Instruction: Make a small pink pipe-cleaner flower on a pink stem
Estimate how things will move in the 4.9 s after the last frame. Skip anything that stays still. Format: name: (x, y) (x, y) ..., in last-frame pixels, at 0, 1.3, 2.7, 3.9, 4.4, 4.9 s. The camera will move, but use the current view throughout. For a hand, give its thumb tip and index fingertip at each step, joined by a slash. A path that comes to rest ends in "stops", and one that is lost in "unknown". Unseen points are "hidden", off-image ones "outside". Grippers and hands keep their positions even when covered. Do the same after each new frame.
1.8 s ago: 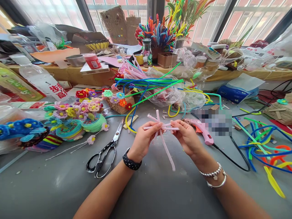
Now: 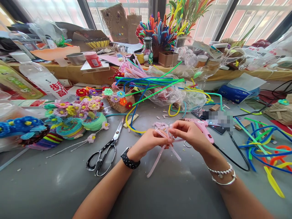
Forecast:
pink pipe-cleaner flower frame with long stem: (166, 140) (166, 126) (164, 130) (164, 128) (163, 126) (164, 128)
left hand: (174, 140)/(173, 145) (165, 127)/(165, 126) (160, 122)/(160, 122) (164, 127)/(165, 127) (161, 124)/(160, 124) (164, 126)/(158, 124)
right hand: (171, 129)/(172, 133) (167, 126)/(166, 126) (163, 131)/(163, 133) (166, 128)/(165, 130) (167, 127)/(168, 125) (170, 126)/(172, 124)

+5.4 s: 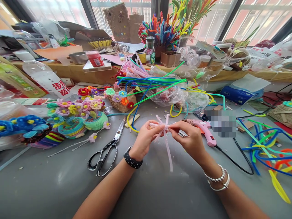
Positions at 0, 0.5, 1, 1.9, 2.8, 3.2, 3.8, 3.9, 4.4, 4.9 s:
left hand: (164, 125)/(158, 124) (165, 125)/(158, 124) (166, 126)/(158, 122) (165, 127)/(154, 126) (166, 127)/(154, 125) (166, 132)/(161, 135) (166, 127)/(154, 126) (166, 128)/(155, 127) (165, 130)/(156, 132) (164, 125)/(152, 124)
right hand: (171, 130)/(168, 129) (170, 131)/(167, 130) (170, 129)/(166, 129) (169, 131)/(171, 134) (171, 132)/(167, 131) (167, 133)/(171, 138) (173, 132)/(167, 130) (171, 133)/(166, 132) (168, 133)/(174, 138) (168, 128)/(168, 134)

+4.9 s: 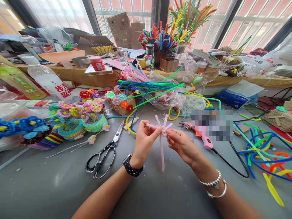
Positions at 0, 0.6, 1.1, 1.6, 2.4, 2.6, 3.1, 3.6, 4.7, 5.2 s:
left hand: (162, 127)/(150, 127) (160, 127)/(150, 130) (164, 129)/(157, 128) (163, 128)/(156, 126) (163, 128)/(155, 125) (163, 128)/(155, 125) (163, 128)/(156, 124) (163, 130)/(158, 126) (164, 131)/(160, 130) (165, 131)/(157, 128)
right hand: (165, 131)/(165, 136) (162, 132)/(161, 136) (169, 128)/(169, 130) (170, 131)/(170, 132) (169, 135)/(163, 133) (170, 135)/(163, 134) (168, 131)/(167, 130) (171, 129)/(168, 129) (173, 133)/(167, 133) (171, 133)/(167, 133)

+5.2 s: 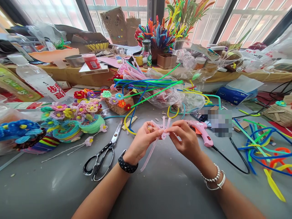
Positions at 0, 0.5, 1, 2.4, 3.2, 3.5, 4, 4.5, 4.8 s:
left hand: (164, 130)/(156, 127) (165, 130)/(152, 128) (165, 136)/(162, 138) (164, 132)/(167, 130) (163, 130)/(164, 129) (163, 131)/(165, 131) (162, 134)/(167, 129) (164, 129)/(165, 129) (163, 128)/(164, 128)
right hand: (171, 132)/(166, 133) (169, 132)/(167, 134) (167, 133)/(171, 137) (168, 135)/(166, 135) (169, 134)/(163, 130) (168, 133)/(166, 131) (166, 132)/(169, 138) (167, 131)/(166, 133) (167, 131)/(165, 133)

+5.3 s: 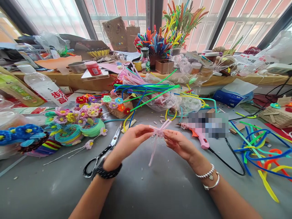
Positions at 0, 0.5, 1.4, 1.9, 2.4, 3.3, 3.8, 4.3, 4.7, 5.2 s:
pink pipe-cleaner flower frame with long stem: (158, 132) (159, 132) (158, 133) (158, 133) (156, 133) (156, 134) (156, 133) (157, 133) (163, 128) (163, 128)
pair of small pink flowers with yellow centers and thin stems: (91, 142) (90, 143) (96, 128) (80, 63) (111, 81) (114, 91) (117, 90) (118, 90) (112, 96) (112, 96)
left hand: (152, 134)/(155, 132) (79, 145)/(82, 149) (92, 135)/(91, 137) (98, 76)/(97, 74) (116, 88)/(115, 88) (115, 98)/(110, 91) (120, 96)/(121, 85) (121, 98)/(126, 92) (159, 130)/(155, 140) (163, 128)/(166, 129)
right hand: (164, 134)/(163, 136) (164, 133)/(164, 136) (164, 134)/(164, 138) (163, 134)/(162, 137) (161, 135)/(159, 138) (161, 135)/(161, 139) (161, 135)/(160, 137) (162, 135)/(160, 137) (169, 127)/(172, 131) (167, 128)/(169, 134)

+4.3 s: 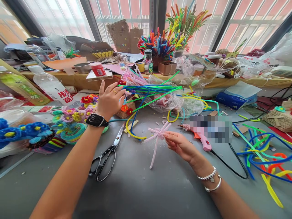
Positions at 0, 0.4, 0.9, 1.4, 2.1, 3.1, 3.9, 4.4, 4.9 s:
pink pipe-cleaner flower frame with long stem: (159, 134) (165, 129) (166, 129) (162, 132) (162, 141) (162, 133) stops
pair of small pink flowers with yellow centers and thin stems: (122, 91) (117, 97) stops
left hand: (124, 99)/(130, 93) (162, 130)/(157, 140) (165, 129)/(169, 130) (163, 132)/(163, 134) (167, 147)/(166, 149) (163, 134)/(166, 136) stops
right hand: (164, 136)/(162, 138) (172, 128)/(174, 132) (169, 129)/(171, 135) (165, 133)/(163, 136) (168, 135)/(168, 139) (170, 131)/(172, 130) (169, 137)/(162, 135) (170, 136)/(162, 135) (168, 134)/(170, 138)

